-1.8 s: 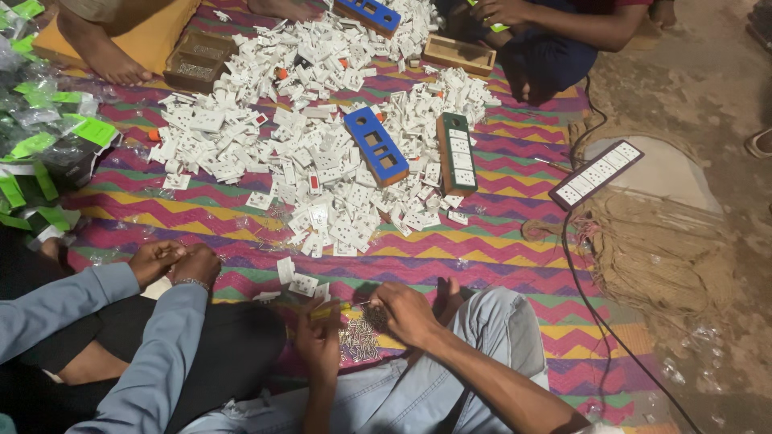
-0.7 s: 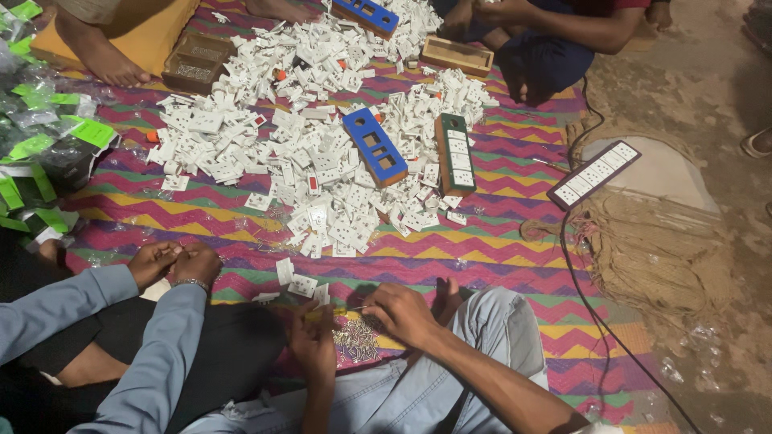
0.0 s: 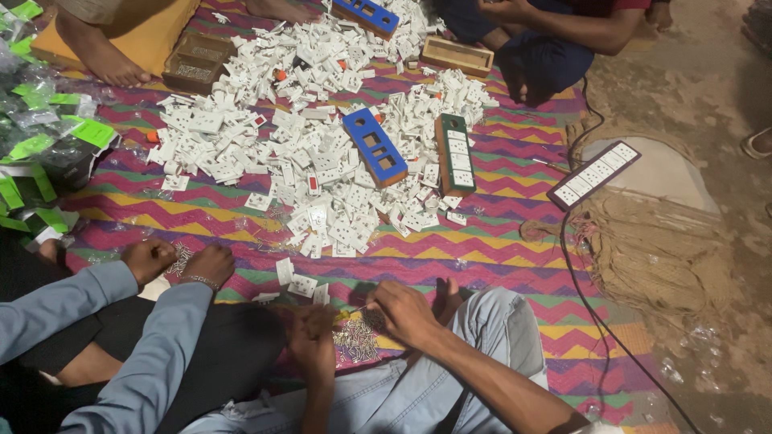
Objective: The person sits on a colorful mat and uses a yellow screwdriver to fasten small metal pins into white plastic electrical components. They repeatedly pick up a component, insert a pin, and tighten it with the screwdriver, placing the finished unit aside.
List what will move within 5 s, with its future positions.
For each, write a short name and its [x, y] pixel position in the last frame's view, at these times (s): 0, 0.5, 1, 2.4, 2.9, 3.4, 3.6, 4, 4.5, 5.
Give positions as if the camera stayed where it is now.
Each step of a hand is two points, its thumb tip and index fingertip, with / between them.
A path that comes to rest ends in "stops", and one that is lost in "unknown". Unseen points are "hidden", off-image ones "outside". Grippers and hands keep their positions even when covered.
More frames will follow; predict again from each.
yellow screwdriver: [328, 318] [328, 324] [340, 319] [341, 284] [345, 283] [345, 279] [346, 285] [356, 301] [348, 288] [366, 295]
left hand: [230, 264]/[230, 262] [235, 256]/[234, 258] [307, 293]/[300, 283] [342, 269]/[332, 264] [350, 274]/[338, 271] [349, 278]/[343, 277] [349, 278]/[343, 281] [347, 283]/[342, 283] [348, 279]/[342, 280] [353, 277]/[346, 276]
right hand: [373, 305]/[375, 301] [375, 305]/[372, 302] [375, 304]/[378, 301] [368, 294]/[374, 288] [370, 288]/[367, 278] [370, 290]/[363, 281] [369, 292]/[367, 285] [369, 303]/[374, 292] [370, 291]/[372, 284] [380, 289]/[383, 283]

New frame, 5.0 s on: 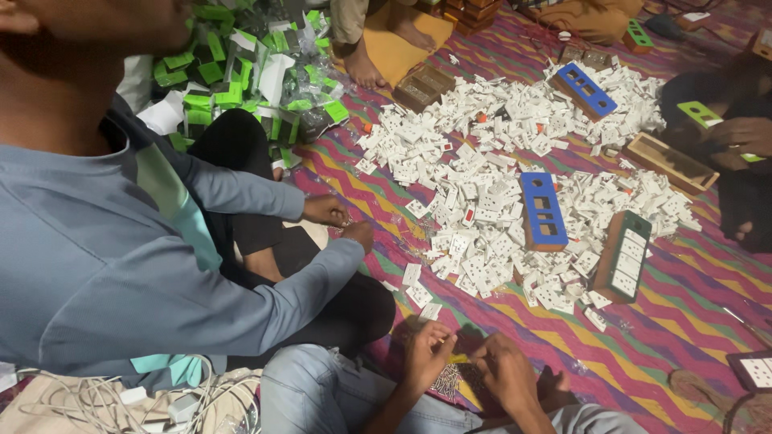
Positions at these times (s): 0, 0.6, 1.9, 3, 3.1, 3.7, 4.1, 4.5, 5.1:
yellow screwdriver: [460, 358] [458, 360] [476, 348] [479, 356] [478, 357] [479, 357] [476, 353] [465, 358] [466, 357]
left hand: [456, 335]/[450, 330] [461, 340]/[456, 337] [470, 379]/[460, 370] [468, 366]/[466, 356] [468, 368]/[465, 357] [464, 366]/[464, 362] [466, 366]/[458, 365] [462, 360]/[455, 360] [401, 281]/[397, 277]
right hand: [476, 361]/[482, 357] [468, 374]/[472, 352] [470, 389]/[476, 355] [485, 347]/[487, 348] [486, 347]/[488, 350] [486, 347]/[488, 349] [471, 354]/[484, 331] [472, 353]/[468, 339] [473, 356]/[472, 334]

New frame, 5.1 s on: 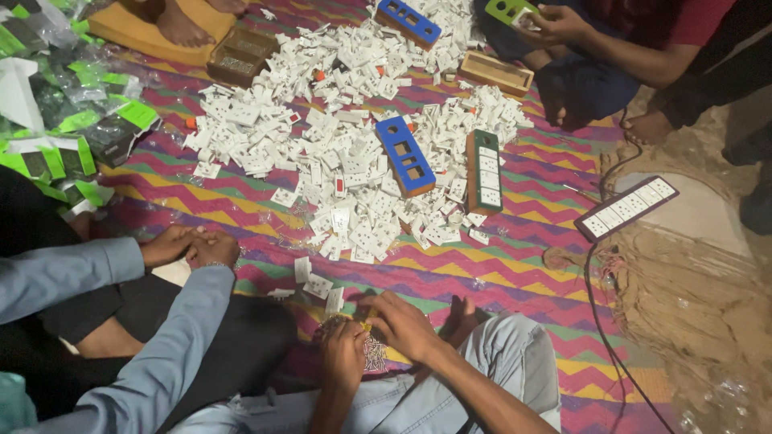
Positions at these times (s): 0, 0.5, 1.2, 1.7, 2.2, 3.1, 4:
yellow screwdriver: [367, 324] [376, 313] [388, 298] [383, 307] [378, 307] [375, 310] [385, 309]
left hand: [278, 277]/[272, 275] [363, 328]/[355, 326] [374, 331]/[364, 334] [377, 331]/[372, 326] [372, 334]/[369, 328] [377, 339]/[371, 330] [382, 340]/[372, 328]
right hand: [369, 324]/[362, 302] [369, 329]/[373, 290] [378, 307]/[387, 304] [373, 318]/[380, 310] [373, 329]/[382, 318] [375, 329]/[382, 323] [378, 325]/[385, 306]

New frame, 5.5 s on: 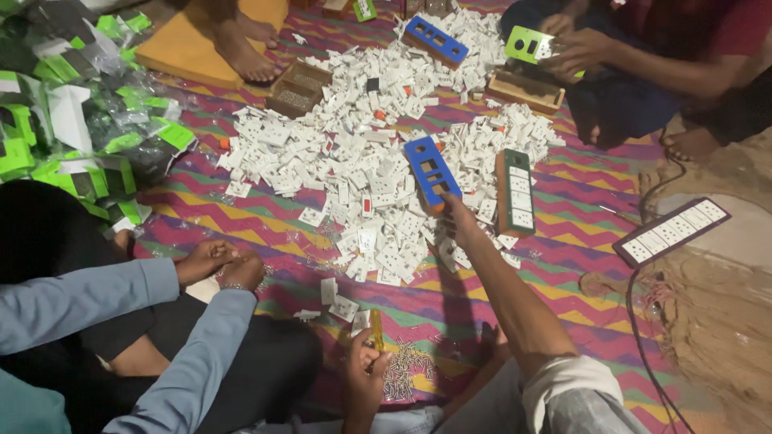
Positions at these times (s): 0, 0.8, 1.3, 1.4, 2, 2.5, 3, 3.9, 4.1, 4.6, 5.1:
yellow screwdriver: [376, 330] [384, 330] [401, 330] [400, 331] [477, 212] [476, 124] [411, 283] [400, 350] [397, 342] [470, 143] [430, 318]
blue-topped wooden switch box: [432, 172] [437, 69] hidden hidden hidden hidden [386, 39] stops
left hand: [387, 355]/[374, 332] [394, 354]/[382, 335] [397, 355]/[388, 339] [397, 354]/[389, 339] [387, 349]/[348, 322] [396, 345]/[380, 329] [388, 342]/[368, 327] [398, 356]/[393, 338] [400, 355]/[381, 329] [410, 361]/[390, 337] [411, 361]/[394, 340]
right hand: [442, 191]/[440, 204] [465, 90]/[447, 96] [423, 324]/[422, 308] [429, 337]/[429, 312] [481, 223]/[481, 226] [476, 130]/[479, 128] [425, 295]/[412, 280] [411, 358]/[404, 347] [413, 340]/[404, 333] [466, 153]/[467, 147] [430, 318]/[424, 310]

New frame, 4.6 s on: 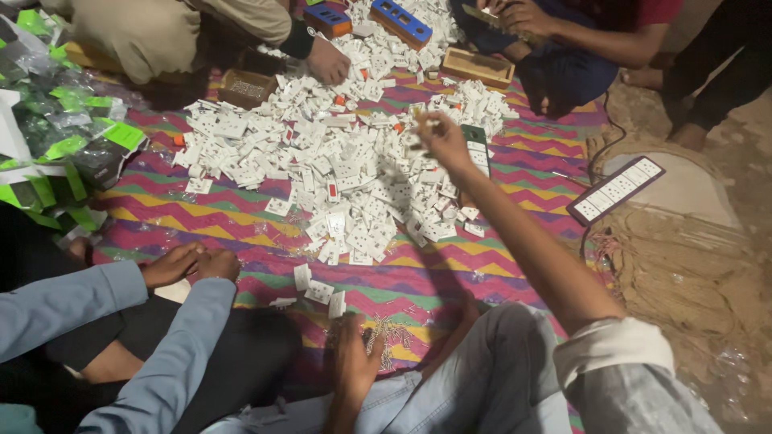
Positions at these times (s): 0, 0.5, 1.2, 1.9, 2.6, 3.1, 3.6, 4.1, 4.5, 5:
yellow screwdriver: [421, 121] [395, 292] [376, 324] [387, 302] [392, 293] stops
left hand: [382, 335]/[362, 315] [383, 336]/[364, 317] [379, 333]/[371, 323] [371, 329]/[370, 329] [224, 229]/[217, 248] [231, 262]/[228, 265] [220, 260]/[212, 266] [194, 224]/[198, 229] [200, 232]/[201, 239] [192, 227]/[190, 237]
right hand: [417, 131]/[419, 125] [395, 291]/[390, 286] [377, 315]/[378, 310] [391, 296]/[389, 274] [398, 287]/[397, 268] [394, 285]/[398, 272] [389, 292]/[395, 273] [387, 295]/[393, 272] [388, 297]/[393, 272] [388, 295]/[394, 266]

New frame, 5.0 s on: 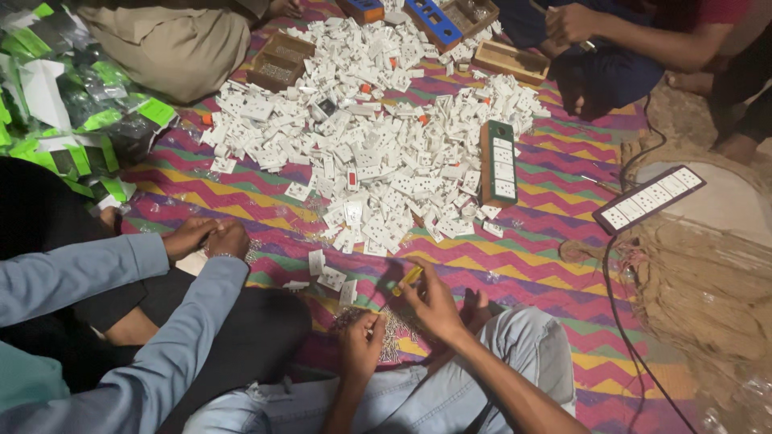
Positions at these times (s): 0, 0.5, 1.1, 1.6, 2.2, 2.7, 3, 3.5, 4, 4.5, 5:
left hand: [217, 205]/[214, 214] [225, 223]/[219, 227] [303, 238]/[303, 238] [300, 235]/[296, 234] [378, 315]/[382, 322] [379, 316]/[384, 321] [380, 317]/[384, 322] [385, 318]/[389, 327] [384, 320]/[390, 326] [385, 327]/[388, 327] [387, 330]/[389, 330]

